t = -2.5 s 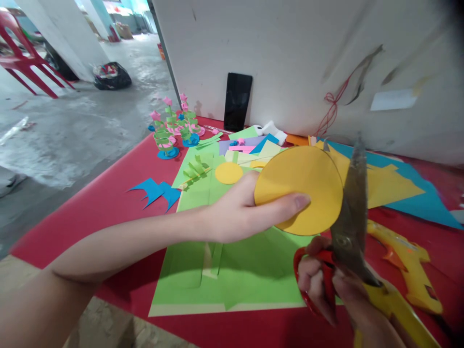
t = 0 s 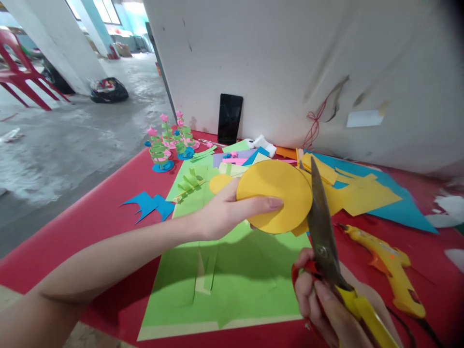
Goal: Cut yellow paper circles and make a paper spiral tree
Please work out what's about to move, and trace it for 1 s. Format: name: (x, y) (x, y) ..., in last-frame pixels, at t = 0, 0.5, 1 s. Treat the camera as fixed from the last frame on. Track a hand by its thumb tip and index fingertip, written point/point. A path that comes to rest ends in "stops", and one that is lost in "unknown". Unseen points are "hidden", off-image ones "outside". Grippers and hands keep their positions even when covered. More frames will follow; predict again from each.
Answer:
yellow paper circle: (276, 196) (263, 180) (276, 207)
scissors with red and yellow handles: (327, 257) (316, 254) hidden
left hand: (285, 201)/(287, 201) (272, 182)/(269, 188) (284, 213)/(282, 215)
right hand: (307, 272)/(292, 269) (311, 255)/(301, 260) unknown

